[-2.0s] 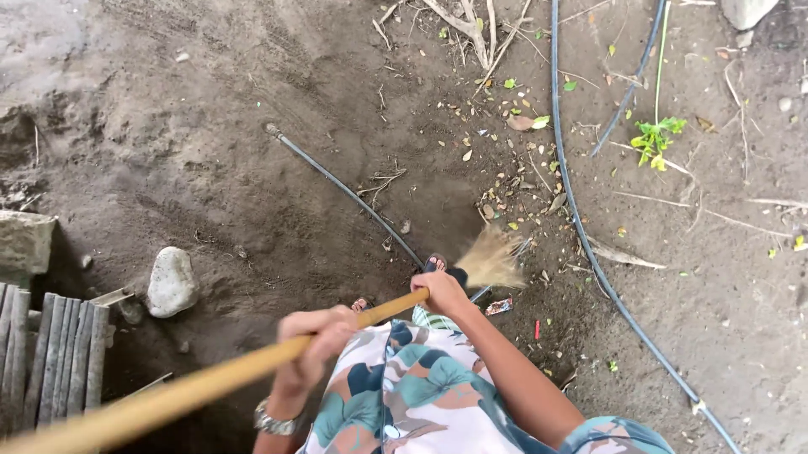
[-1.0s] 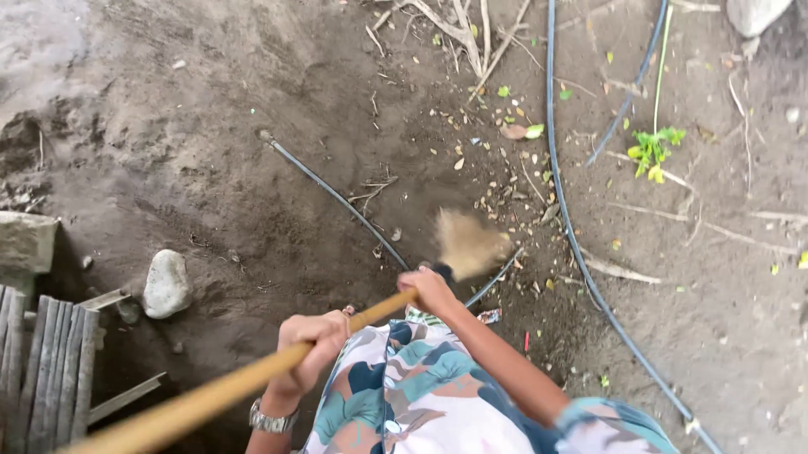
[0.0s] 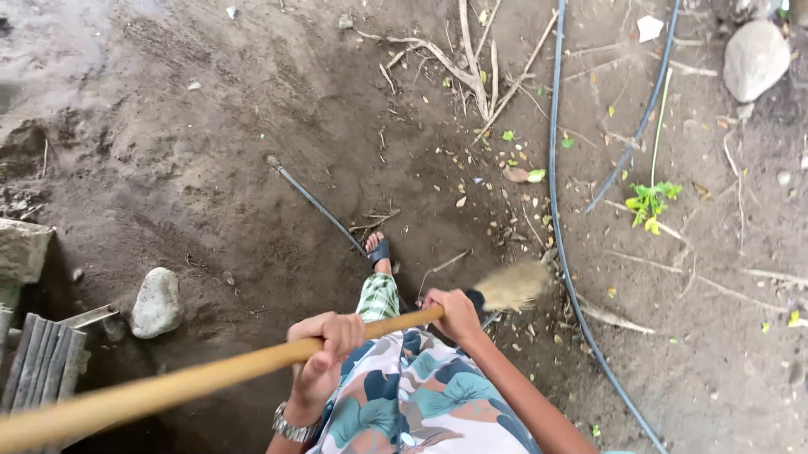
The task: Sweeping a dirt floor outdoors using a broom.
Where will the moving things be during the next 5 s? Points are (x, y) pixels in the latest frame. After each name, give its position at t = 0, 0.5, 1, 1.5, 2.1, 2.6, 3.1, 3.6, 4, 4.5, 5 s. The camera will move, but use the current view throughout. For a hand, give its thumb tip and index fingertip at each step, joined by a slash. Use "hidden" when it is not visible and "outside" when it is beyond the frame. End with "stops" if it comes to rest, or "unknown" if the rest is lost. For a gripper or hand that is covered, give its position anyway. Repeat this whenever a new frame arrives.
straw broom with wooden handle: (394, 324) (346, 200) (297, 124) (355, 108) (351, 28) (355, 22) (388, 42) (378, 56) (388, 51) (375, 50) (364, 112)
left hand: (326, 350)/(327, 359) (313, 186)/(298, 204) (191, 66)/(203, 113) (279, 15)/(270, 46) outside outside outside outside/(339, 12) (372, 4)/(351, 18) outside/(331, 10) (328, 55)/(305, 78)
right hand: (428, 307)/(428, 306) (367, 203)/(370, 200) (345, 131)/(344, 134) (395, 138)/(394, 138) (367, 54)/(369, 41) (383, 60)/(377, 51) (400, 69)/(397, 70) (398, 85)/(397, 87) (393, 69)/(392, 71) (386, 76)/(384, 78) (383, 129)/(382, 131)

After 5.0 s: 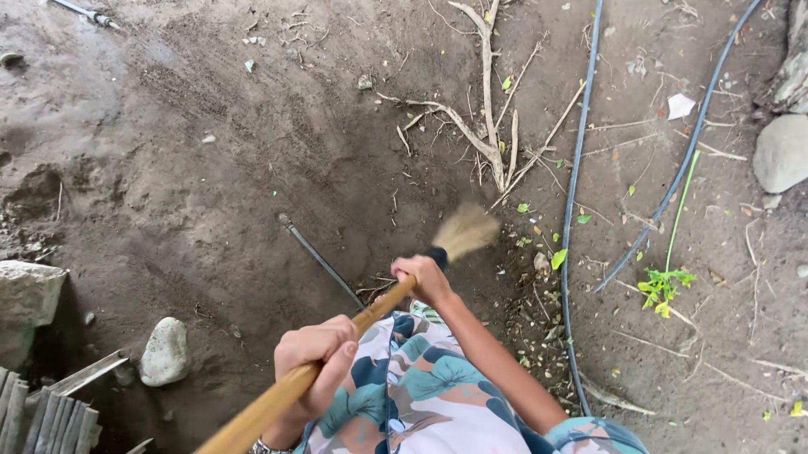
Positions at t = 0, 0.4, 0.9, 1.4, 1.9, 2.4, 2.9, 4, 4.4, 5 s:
straw broom with wooden handle: (383, 304) (380, 340) (445, 305) (498, 265) (506, 269) (477, 69) outside outside outside outside
left hand: (351, 338)/(326, 363) (337, 353)/(319, 371) (428, 360)/(410, 364) (512, 307)/(480, 317) (517, 243)/(489, 255) (498, 42)/(465, 63) outside outside outside outside
right hand: (399, 273)/(398, 274) (414, 319)/(411, 319) (447, 270)/(444, 270) (491, 237)/(488, 239) (511, 278)/(506, 273) (480, 65)/(475, 64) (447, 35)/(443, 42) outside outside outside

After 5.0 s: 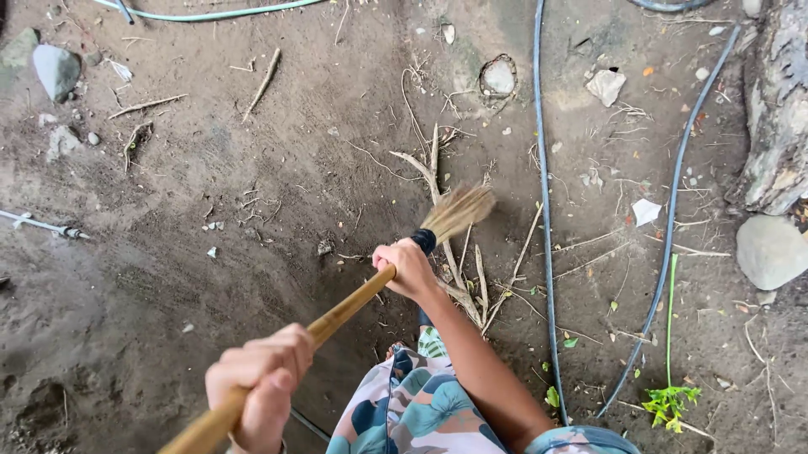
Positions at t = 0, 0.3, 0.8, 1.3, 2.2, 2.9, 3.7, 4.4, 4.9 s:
straw broom with wooden handle: (350, 305) (369, 292) (397, 307) (465, 304) (430, 347) (371, 391) (308, 427) outside outside
left hand: (295, 369)/(280, 390) (332, 330)/(325, 347) (351, 320)/(342, 341) (454, 342)/(428, 350) (395, 400)/(363, 400) outside outside outside outside
right hand: (380, 260)/(380, 268) (391, 262)/(390, 266) (430, 290)/(424, 291) (470, 277)/(471, 282) (455, 316)/(453, 319) (398, 352)/(394, 353) (369, 407)/(363, 403) (397, 402)/(395, 405) (397, 407)/(395, 409)

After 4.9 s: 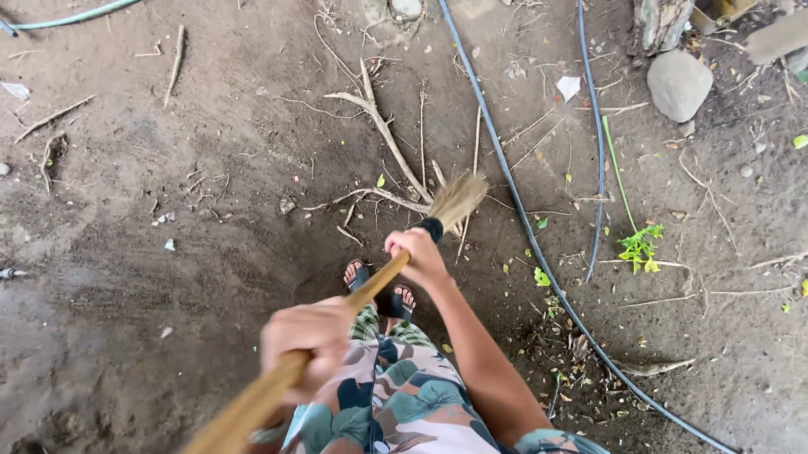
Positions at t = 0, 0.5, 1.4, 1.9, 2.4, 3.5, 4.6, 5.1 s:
straw broom with wooden handle: (377, 281) (374, 278) (334, 259) (337, 253) (326, 246) (390, 148) (370, 216) (395, 195)
left hand: (341, 329)/(315, 348) (337, 331)/(311, 349) (258, 267)/(229, 292) (274, 264)/(248, 280) (270, 244)/(242, 253) (384, 144)/(355, 146) (337, 216)/(308, 219) (363, 199)/(330, 209)
right hand: (392, 256)/(390, 257) (392, 246)/(391, 250) (385, 255)/(377, 252) (384, 255)/(379, 254) (368, 243)/(363, 243) (395, 146)/(392, 150) (388, 221)/(386, 220) (416, 197)/(413, 194)

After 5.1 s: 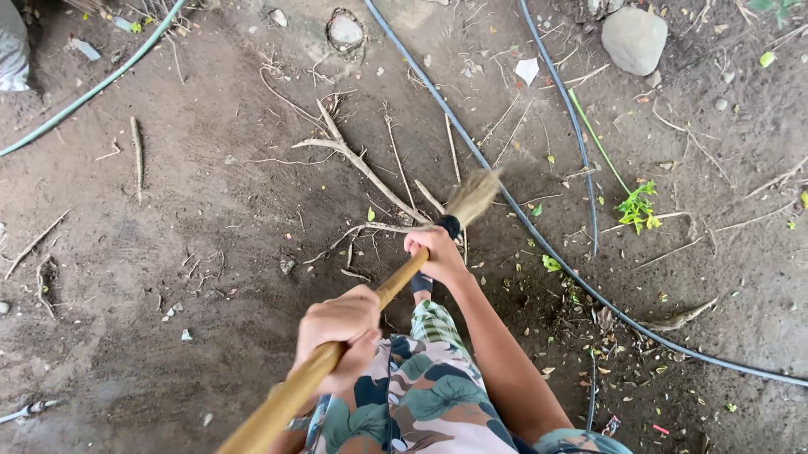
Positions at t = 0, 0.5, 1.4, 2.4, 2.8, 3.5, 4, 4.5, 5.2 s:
straw broom with wooden handle: (398, 280) (380, 317) (245, 377) (287, 412) (278, 452) (366, 446) (391, 416) outside outside
left hand: (375, 333)/(346, 351) (331, 346)/(306, 372) outside outside outside outside outside outside outside
right hand: (416, 255)/(412, 254) (411, 294)/(407, 295) (275, 316)/(278, 318) (349, 373)/(342, 373) (288, 391)/(289, 394) (375, 390)/(376, 392) (392, 355)/(391, 357) (411, 393)/(412, 392) outside

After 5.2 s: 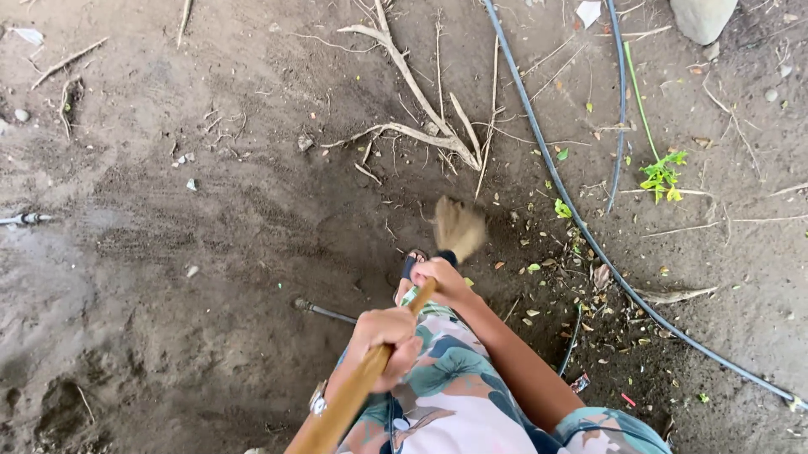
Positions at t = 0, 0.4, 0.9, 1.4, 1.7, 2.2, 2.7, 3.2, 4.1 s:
straw broom with wooden handle: (415, 303) (418, 386) outside outside (480, 438) (545, 442) (549, 396) (526, 350) (624, 274)
left hand: (414, 348)/(384, 356) (379, 441)/(362, 450) outside outside outside outside (556, 439)/outside (533, 360)/(524, 380) (706, 299)/(682, 317)
right hand: (415, 281)/(417, 281) (447, 346)/(446, 345) (376, 400)/(379, 400) (449, 395)/(452, 395) (472, 389)/(470, 387) (518, 381)/(520, 381) (548, 369)/(545, 366) (532, 337)/(524, 331) (584, 261)/(583, 262)

